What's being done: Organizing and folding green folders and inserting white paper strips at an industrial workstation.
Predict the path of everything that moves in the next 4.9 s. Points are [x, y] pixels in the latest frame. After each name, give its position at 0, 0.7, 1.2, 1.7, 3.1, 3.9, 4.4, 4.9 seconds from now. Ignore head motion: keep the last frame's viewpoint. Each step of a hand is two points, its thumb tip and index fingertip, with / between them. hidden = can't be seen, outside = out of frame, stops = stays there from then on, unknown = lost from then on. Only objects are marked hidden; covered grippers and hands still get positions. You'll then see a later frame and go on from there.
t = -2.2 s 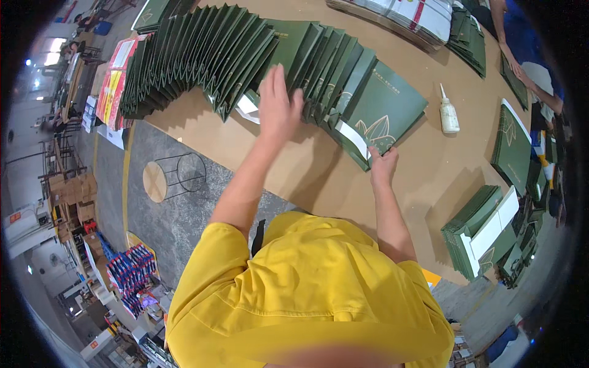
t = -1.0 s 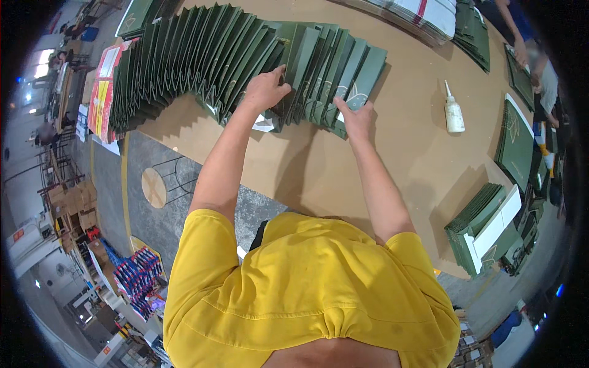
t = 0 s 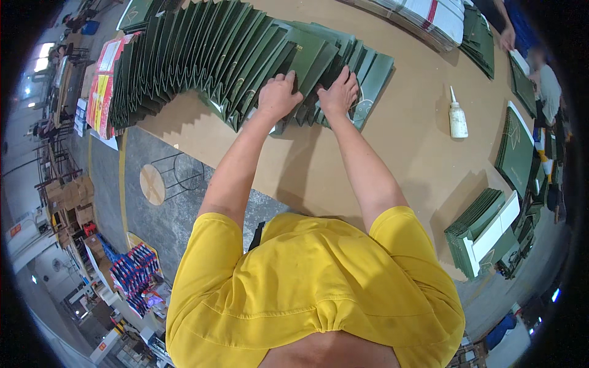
stack of green paper bags: [339, 69] [336, 68] [333, 69] [329, 67] [331, 70] [334, 75] [354, 86] [381, 137]
left hand: [298, 93]/[290, 71] [307, 90]/[296, 69] [291, 78]/[295, 80] [278, 143]/[275, 134] [266, 106]/[267, 102] [289, 89]/[271, 78] [317, 104]/[302, 90] [343, 156]/[350, 138]
right hand: [318, 87]/[347, 67] [322, 87]/[349, 67] [300, 89]/[297, 62] [298, 96]/[294, 80] [290, 116]/[281, 93] [370, 93]/[376, 96] [401, 126]/[404, 116] [423, 186]/[422, 180]

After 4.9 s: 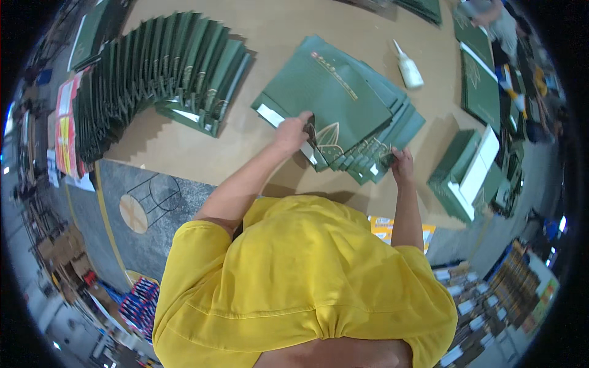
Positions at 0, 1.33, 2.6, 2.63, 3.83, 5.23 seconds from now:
stack of green paper bags: [339, 109] [342, 109] [339, 108] [341, 108] [343, 110] [321, 38]
left hand: [304, 135]/[308, 116] [304, 109]/[298, 87] [322, 123]/[321, 98] [322, 123]/[320, 98] [302, 117]/[304, 94] [305, 59]/[320, 58]
right hand: [394, 147]/[392, 142] [312, 154]/[333, 121] [313, 150]/[331, 121] [311, 149]/[330, 121] [310, 147]/[326, 117] [318, 34]/[328, 28]

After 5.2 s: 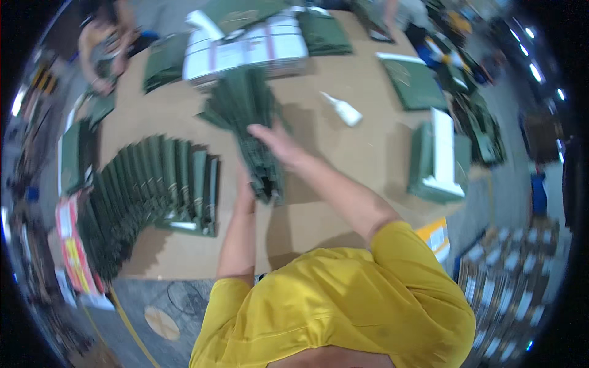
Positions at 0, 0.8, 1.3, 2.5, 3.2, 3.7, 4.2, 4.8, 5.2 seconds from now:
stack of green paper bags: [253, 129] [279, 147] [305, 155] [318, 176] [318, 181] [319, 180] [321, 180] stops
green paper bag with white strip: hidden hidden [331, 226] [336, 237] [336, 237] [332, 238] stops
left hand: [249, 151]/[261, 143] [278, 155]/[281, 146] [296, 136]/[280, 128] [334, 204]/[324, 177] [322, 213]/[321, 184] [324, 211]/[322, 182] [325, 211]/[324, 183] stops
right hand: [248, 130]/[254, 117] [296, 145]/[287, 136] [332, 131]/[308, 130] [342, 207]/[350, 189] [370, 225]/[373, 210] [353, 241]/[355, 220] [346, 241]/[351, 221] [331, 242]/[344, 223] [331, 238]/[343, 222]

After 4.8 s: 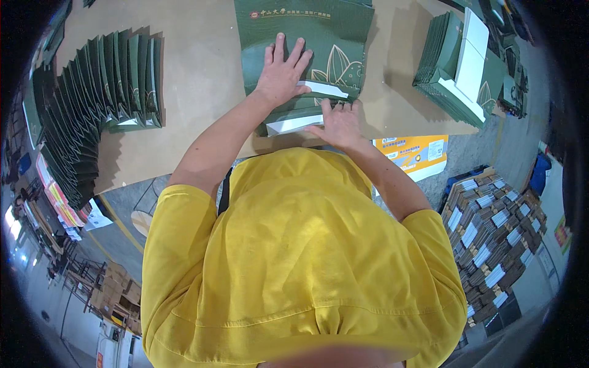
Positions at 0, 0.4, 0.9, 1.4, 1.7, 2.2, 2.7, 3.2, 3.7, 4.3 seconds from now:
left hand: [306, 87]/[310, 51] [309, 88]/[312, 52] [309, 87]/[314, 52] [310, 88]/[312, 52] [310, 88]/[312, 52] [310, 88]/[313, 51] [309, 89]/[314, 53] [308, 83]/[305, 56] [311, 85]/[305, 56] [306, 86]/[299, 58]
right hand: [309, 126]/[329, 106] [309, 121]/[328, 104] [311, 122]/[329, 102] [328, 145]/[327, 121] [322, 136]/[325, 120] [310, 120]/[329, 107] [304, 113]/[329, 99] [302, 115]/[326, 100] [299, 122]/[311, 119] [331, 101]/[326, 110]

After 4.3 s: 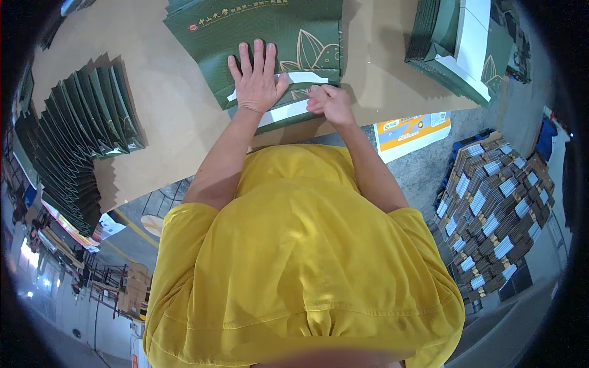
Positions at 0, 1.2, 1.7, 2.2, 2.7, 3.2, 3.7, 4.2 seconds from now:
stack of green paper bags: [269, 48] [269, 45] [267, 39] [264, 28] [257, 18] [250, 7] [209, 24] [162, 82]
left hand: [284, 73]/[270, 45] [286, 74]/[274, 43] [285, 72]/[272, 40] [246, 75]/[210, 53] [215, 35]/[210, 39] [201, 23]/[198, 32] [150, 50]/[162, 48] [136, 137]/[139, 119]
right hand: [313, 86]/[310, 96] [249, 114]/[254, 116] [329, 83]/[325, 78] [310, 60]/[345, 24] [304, 48]/[336, 12] [297, 34]/[324, 13] [261, 33]/outside [231, 110]/[248, 37]

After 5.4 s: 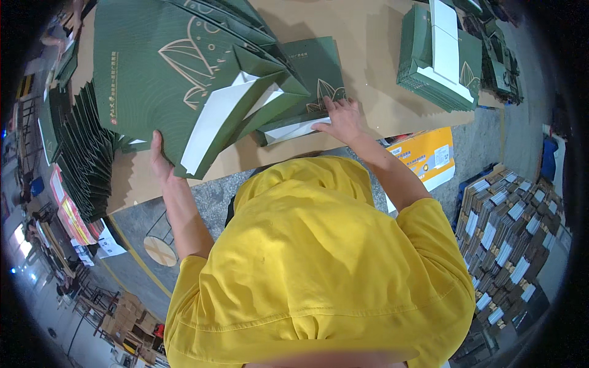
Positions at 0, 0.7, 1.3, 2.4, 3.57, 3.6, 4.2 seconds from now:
stack of green paper bags: [189, 78] [208, 94] [215, 97] [303, 93] [299, 95] stops
green paper bag with white strip: [308, 87] [317, 88] [324, 87] hidden hidden hidden hidden
left hand: [155, 132]/[165, 119] [168, 136]/[176, 124] [174, 136]/[183, 125] [257, 114]/[264, 104] [271, 114]/[266, 109] [272, 113]/[267, 109] [315, 134]/[305, 104]
right hand: [314, 127]/[328, 98] [314, 141]/[311, 115] [316, 139]/[311, 123] [336, 119]/[342, 109] [307, 106]/[319, 74] stops

